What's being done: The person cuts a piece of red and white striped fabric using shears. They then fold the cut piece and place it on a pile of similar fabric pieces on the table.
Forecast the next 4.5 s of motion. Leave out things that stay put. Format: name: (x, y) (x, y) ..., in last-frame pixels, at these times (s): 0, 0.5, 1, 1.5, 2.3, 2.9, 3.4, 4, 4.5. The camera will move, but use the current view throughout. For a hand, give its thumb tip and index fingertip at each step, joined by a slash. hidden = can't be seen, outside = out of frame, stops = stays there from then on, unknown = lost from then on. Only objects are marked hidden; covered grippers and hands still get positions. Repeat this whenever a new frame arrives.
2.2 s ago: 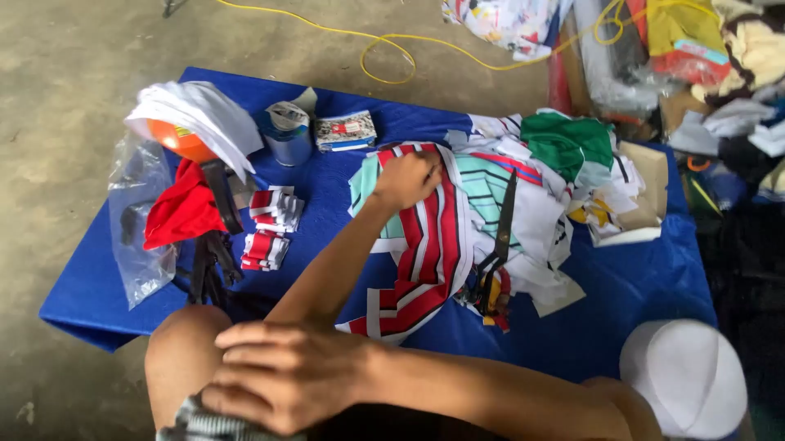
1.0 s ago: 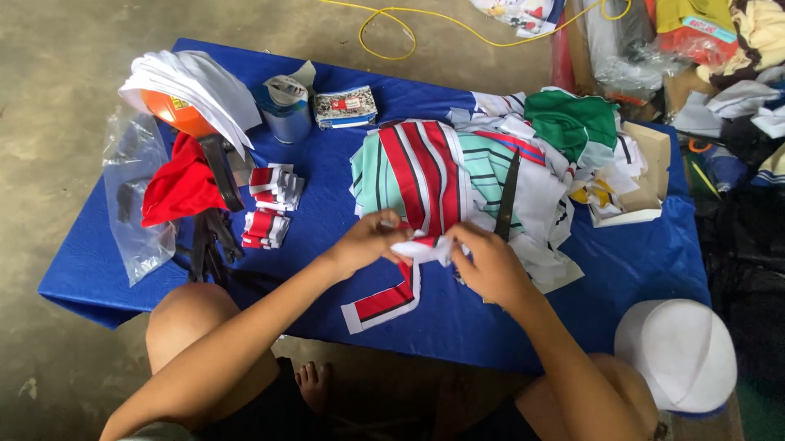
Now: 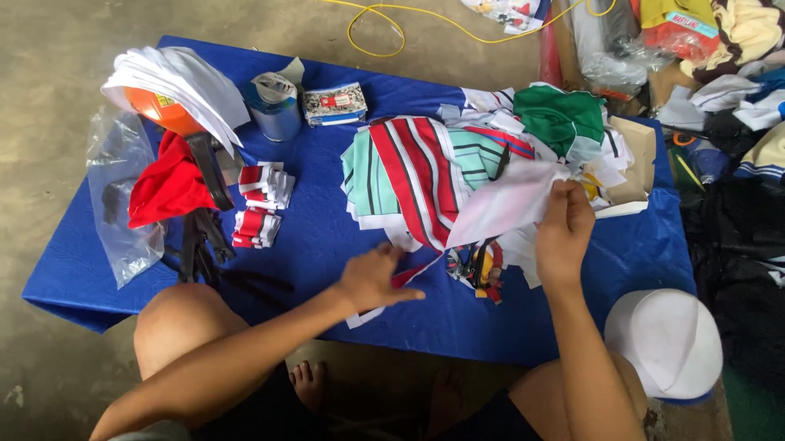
red and white striped fabric: (427, 206) (423, 221) (421, 222) (420, 203) (414, 204) (413, 206) (413, 208) (408, 200) (403, 192)
large black shears with cloth-wrapped handles: (486, 245) (486, 245) (486, 245) (486, 245) (500, 220) (495, 236) (452, 266) (407, 324) (396, 294)
left hand: (423, 297)/(400, 259) (382, 266)/(354, 268) (414, 212)/(395, 208) (387, 164)/(387, 163) (393, 209)/(391, 176) (387, 234)/(380, 230) (393, 214)/(386, 221) (382, 196)/(388, 199) (379, 204)/(384, 210)
right hand: (567, 183)/(551, 197) (462, 274)/(479, 304) (440, 223)/(463, 205) (481, 189)/(473, 180) (476, 230)/(485, 240) (470, 260)/(494, 248) (504, 254)/(490, 259) (434, 370)/(416, 397) (431, 322)/(408, 357)

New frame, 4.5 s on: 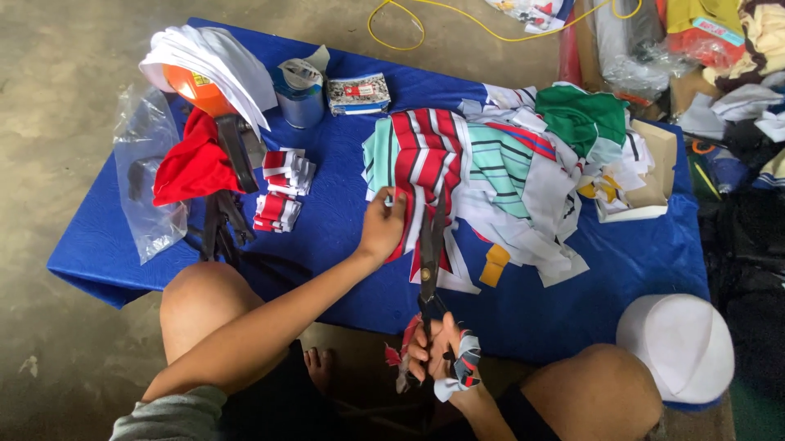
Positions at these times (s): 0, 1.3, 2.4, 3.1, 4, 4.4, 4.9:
left hand: (402, 194)/(406, 200) (414, 193)/(407, 203) (413, 196)/(410, 205) (415, 198)/(412, 207) (407, 177)/(406, 187) (400, 181)/(408, 174) (405, 195)/(418, 180)
right hand: (446, 314)/(423, 347) (421, 331)/(437, 354) (428, 331)/(428, 356) (417, 328)/(421, 351) (411, 335)/(427, 358) (434, 349)/(421, 364) (439, 334)/(421, 358)

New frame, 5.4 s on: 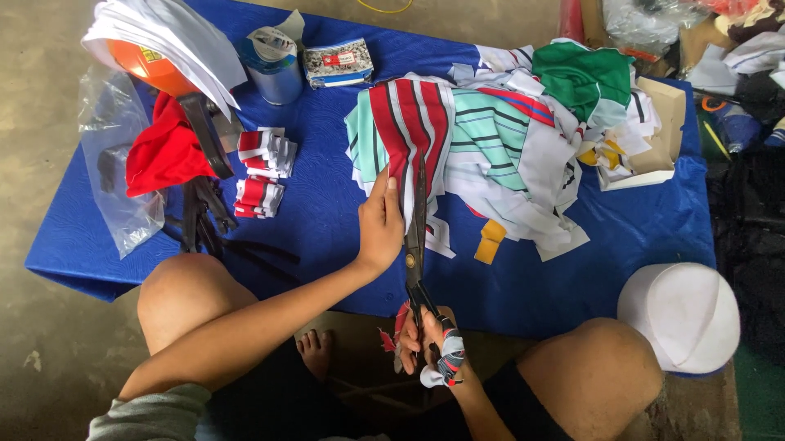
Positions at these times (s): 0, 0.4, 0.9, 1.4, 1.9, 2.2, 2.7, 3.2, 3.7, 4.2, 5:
left hand: (392, 184)/(402, 163) (392, 185)/(401, 165) (390, 183)/(406, 175) (391, 184)/(405, 167) (389, 180)/(404, 191) (406, 159)/(404, 185) (386, 173)/(397, 175) (387, 174)/(397, 183) (391, 184)/(400, 188) stops
right hand: (426, 315)/(414, 340) (422, 317)/(412, 338) (419, 316)/(409, 337) (415, 315)/(409, 337) (411, 313)/(410, 336) (409, 317)/(410, 341) (417, 322)/(406, 342) (427, 318)/(411, 341) (419, 317)/(407, 337) stops

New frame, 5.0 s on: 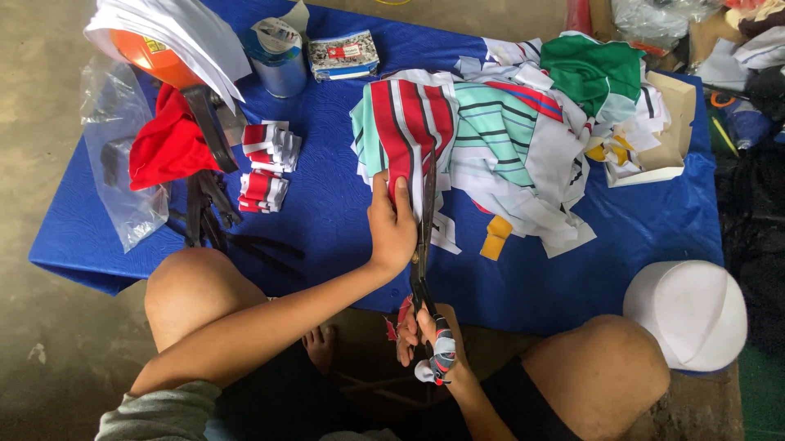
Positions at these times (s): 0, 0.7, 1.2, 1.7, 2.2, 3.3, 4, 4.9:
left hand: (398, 182)/(404, 186) (399, 182)/(405, 184) (409, 141)/(430, 160) (407, 168)/(407, 178) (410, 173)/(410, 182) (409, 172)/(410, 180) (401, 166)/(413, 163) (400, 175)/(411, 172)

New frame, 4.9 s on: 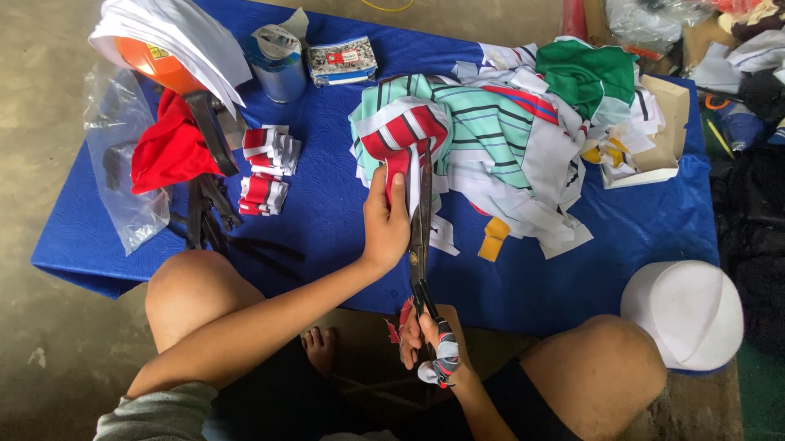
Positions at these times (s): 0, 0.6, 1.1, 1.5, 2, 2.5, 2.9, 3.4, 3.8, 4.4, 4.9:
left hand: (398, 178)/(409, 175) (397, 179)/(410, 181) (389, 150)/(399, 145) (382, 161)/(398, 152) (400, 166)/(397, 163) (400, 165)/(398, 165) (402, 164)/(398, 164) (403, 165)/(399, 168) (404, 165)/(400, 168) (405, 165)/(400, 166) (390, 146)/(396, 163)
right hand: (420, 318)/(413, 336) (413, 315)/(414, 340) (412, 319)/(413, 339) (421, 323)/(410, 336) (421, 323)/(411, 337) (415, 321)/(415, 341) (410, 318)/(417, 342) (406, 314)/(415, 343) (406, 315)/(415, 346) stops

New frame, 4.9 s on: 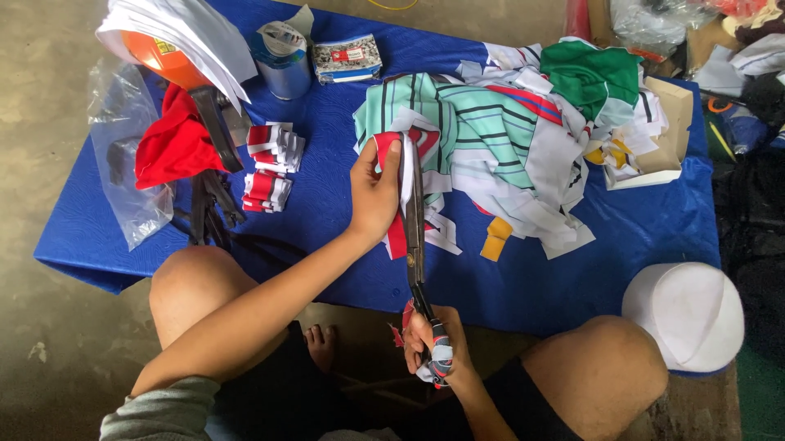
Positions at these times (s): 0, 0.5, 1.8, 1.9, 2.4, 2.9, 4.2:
red and white striped fabric: (400, 169) (410, 177) (417, 182) stops
left hand: (396, 144)/(402, 161) (411, 166)/(409, 192) (422, 178)/(420, 184) (420, 176)/(419, 181) (421, 178)/(418, 186) stops
right hand: (405, 318)/(420, 342) (433, 325)/(417, 340) (437, 331)/(420, 339) (436, 324)/(420, 336) (431, 324)/(419, 335) (429, 327)/(420, 335) (422, 319)/(417, 337)

